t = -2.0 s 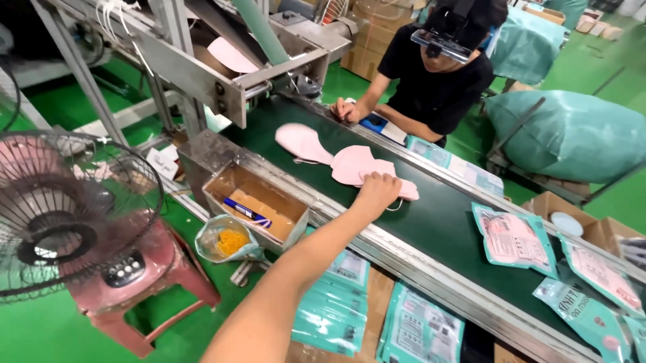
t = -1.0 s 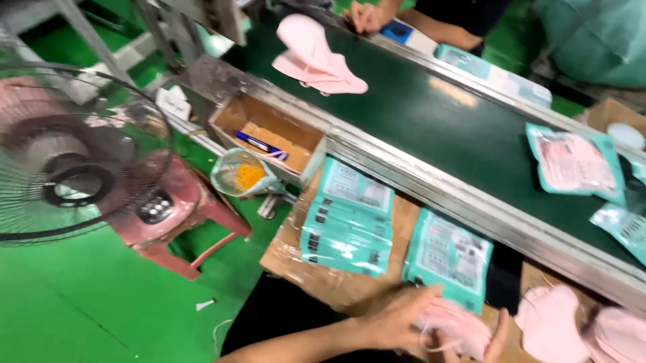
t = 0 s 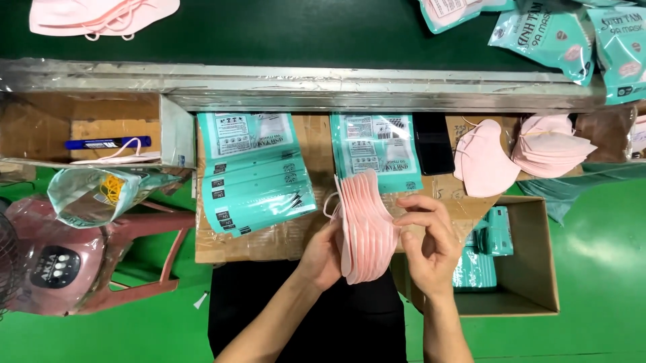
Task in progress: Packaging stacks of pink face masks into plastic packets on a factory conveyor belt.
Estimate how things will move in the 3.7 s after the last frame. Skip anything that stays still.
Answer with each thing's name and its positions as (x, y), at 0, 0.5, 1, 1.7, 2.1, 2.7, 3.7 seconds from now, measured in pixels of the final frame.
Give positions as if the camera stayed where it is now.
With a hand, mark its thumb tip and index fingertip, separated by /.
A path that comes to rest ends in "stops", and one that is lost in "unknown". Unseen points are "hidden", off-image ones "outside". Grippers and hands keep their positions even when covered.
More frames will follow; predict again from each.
stack of pink face masks: (366, 230) (363, 229) (368, 253) (216, 263) (360, 227) (380, 213) (422, 210)
teal plastic mask packet: (376, 150) (376, 150) (376, 150) (376, 150) (376, 150) (376, 150) (384, 163)
left hand: (342, 215)/(363, 209) (341, 217)/(357, 209) (336, 238)/(348, 222) (204, 285)/(186, 258) (352, 230)/(346, 203) (370, 234)/(362, 195) (397, 203)/(403, 197)
right hand: (403, 229)/(400, 222) (399, 230)/(391, 223) (384, 196)/(375, 190) (185, 201)/(179, 192) unknown

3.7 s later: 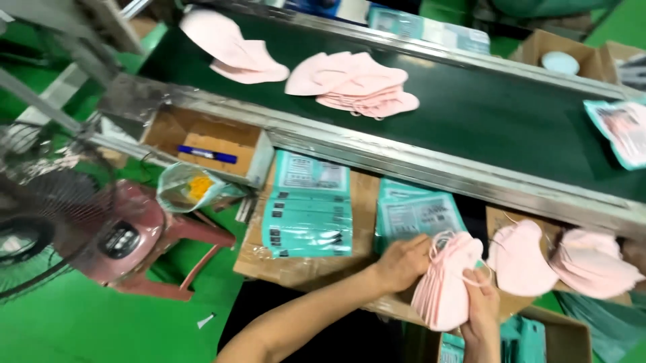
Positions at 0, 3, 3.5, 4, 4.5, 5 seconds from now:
teal plastic mask packet: (420, 222) (530, 178) (640, 162) stops
stack of pink face masks: hidden (238, 42) (238, 42) (238, 42) (238, 42) (376, 70)
left hand: (425, 261)/(431, 256) (366, 239)/(357, 191) (311, 185)/(302, 140) (313, 131)/(311, 94) (314, 118)/(308, 69) (367, 77)/(366, 69)
right hand: (464, 273)/(463, 269) (515, 203)/(560, 179) (400, 135)/(403, 124) (410, 132)/(405, 126) (411, 129)/(405, 126) (442, 123)/(444, 113)

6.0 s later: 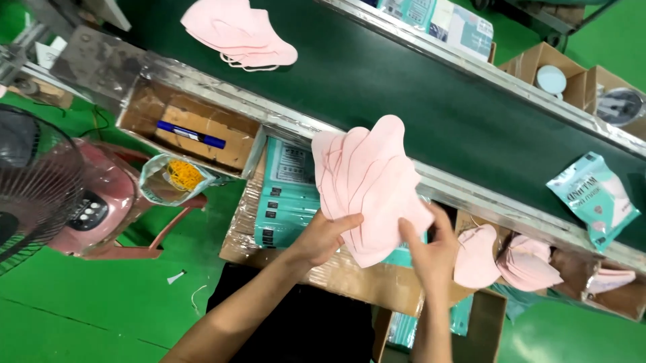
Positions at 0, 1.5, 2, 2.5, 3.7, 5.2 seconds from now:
stack of pink face masks: (371, 189) (485, 268) (404, 267) (487, 263) (478, 253) (478, 253)
small bunch of pink face masks: hidden (383, 221) (386, 218) (380, 229) (190, 132) (194, 136)
stack of pink face masks: (239, 33) (239, 33) (239, 33) (239, 33) (239, 33) (373, 70)
left hand: (359, 216)/(364, 191) (381, 229)/(384, 224) (396, 243)/(397, 246) (386, 241)/(386, 229) (223, 173)/(201, 138) (355, 100)/(358, 77)
right hand: (411, 224)/(430, 202) (474, 277)/(481, 259) (424, 285)/(428, 271) (490, 275)/(528, 264) (235, 154)/(238, 120) (349, 144)/(360, 100)

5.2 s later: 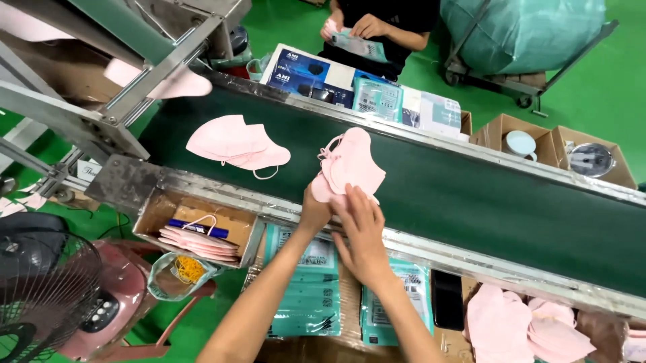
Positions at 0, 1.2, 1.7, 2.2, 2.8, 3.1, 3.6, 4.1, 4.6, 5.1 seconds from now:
stack of pink face masks: (348, 168) (464, 218) outside (448, 360) (418, 326) (424, 292) hidden hidden hidden hidden
teal plastic mask packet: (402, 300) (402, 300) (398, 291) (437, 298) (386, 270) (411, 283) (418, 314) (403, 338) (397, 339) (554, 240)
teal plastic mask packet: hidden hidden hidden hidden hidden hidden (443, 332) (443, 332) (443, 332) (417, 338)
left hand: (342, 191)/(341, 171) (380, 259)/(373, 231) (395, 340)/(403, 336) (428, 333)/(434, 327) (397, 320)/(390, 301) outside/(428, 351) (400, 337)/(403, 322) (400, 338)/(398, 325) (403, 348)/(402, 337) (389, 360)/(372, 320)
right hand: (339, 231)/(340, 195) (475, 240)/(482, 235) outside/(452, 356) (440, 346)/(449, 345) (427, 327)/(434, 312) (431, 323)/(427, 310) (451, 340)/(467, 322) (456, 329)/(455, 326) (426, 339)/(427, 338) (486, 324)/(497, 320)

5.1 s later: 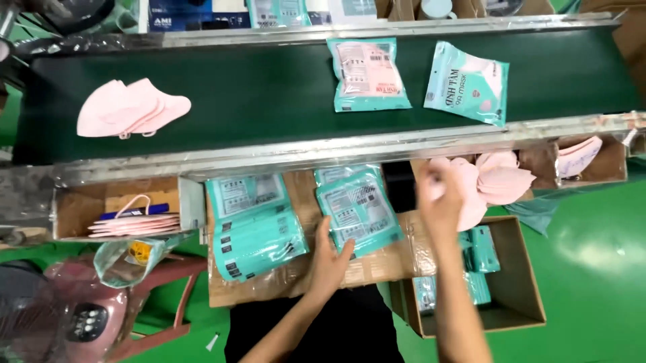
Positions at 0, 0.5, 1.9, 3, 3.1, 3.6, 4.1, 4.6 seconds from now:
stack of pink face masks: (462, 192) (462, 192) (474, 170) (472, 168) (461, 161) (452, 155) (466, 159) (460, 190)
stack of pink face masks: (131, 109) (131, 109) (131, 109) (131, 109) (131, 109) (131, 109) (131, 109) (232, 75)
teal plastic mask packet: (358, 213) (358, 186) (354, 180) stops
left hand: (352, 240)/(329, 214) (353, 226)/(327, 204) (455, 181)/(441, 166) (437, 205)/(435, 179) (439, 207)/(447, 183) (432, 206)/(447, 184) (434, 201)/(450, 183) (276, 103)/(246, 53)
right hand: (421, 174)/(429, 166) (392, 209)/(398, 199) (472, 184)/(493, 173) (468, 170)/(475, 160) (458, 159)/(463, 155) (455, 157)/(467, 147) (456, 177)/(456, 155) (452, 176)/(458, 158)

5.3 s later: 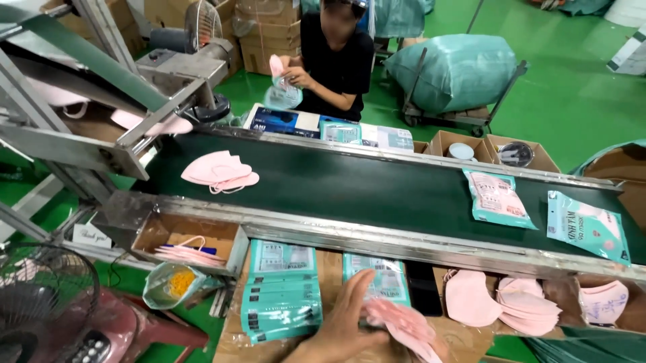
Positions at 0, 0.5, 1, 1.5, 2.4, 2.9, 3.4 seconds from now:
stack of pink face masks: (402, 327) (382, 356) (381, 350) (421, 337) (406, 356) (397, 348) (391, 332)
teal plastic mask packet: (378, 279) (378, 279) (378, 279) (378, 279) (393, 315) (370, 313) (371, 325)
left hand: (387, 341)/(383, 288) outside/(373, 334) outside/(376, 335) (391, 335)/(387, 306) (390, 351)/(390, 345) (375, 354)/(366, 339) outside
right hand: outside/(409, 338) outside/(428, 332) outside/(413, 342) (438, 359)/(438, 346) (409, 352)/(419, 344) (408, 353)/(421, 338) (412, 362)/(416, 342)

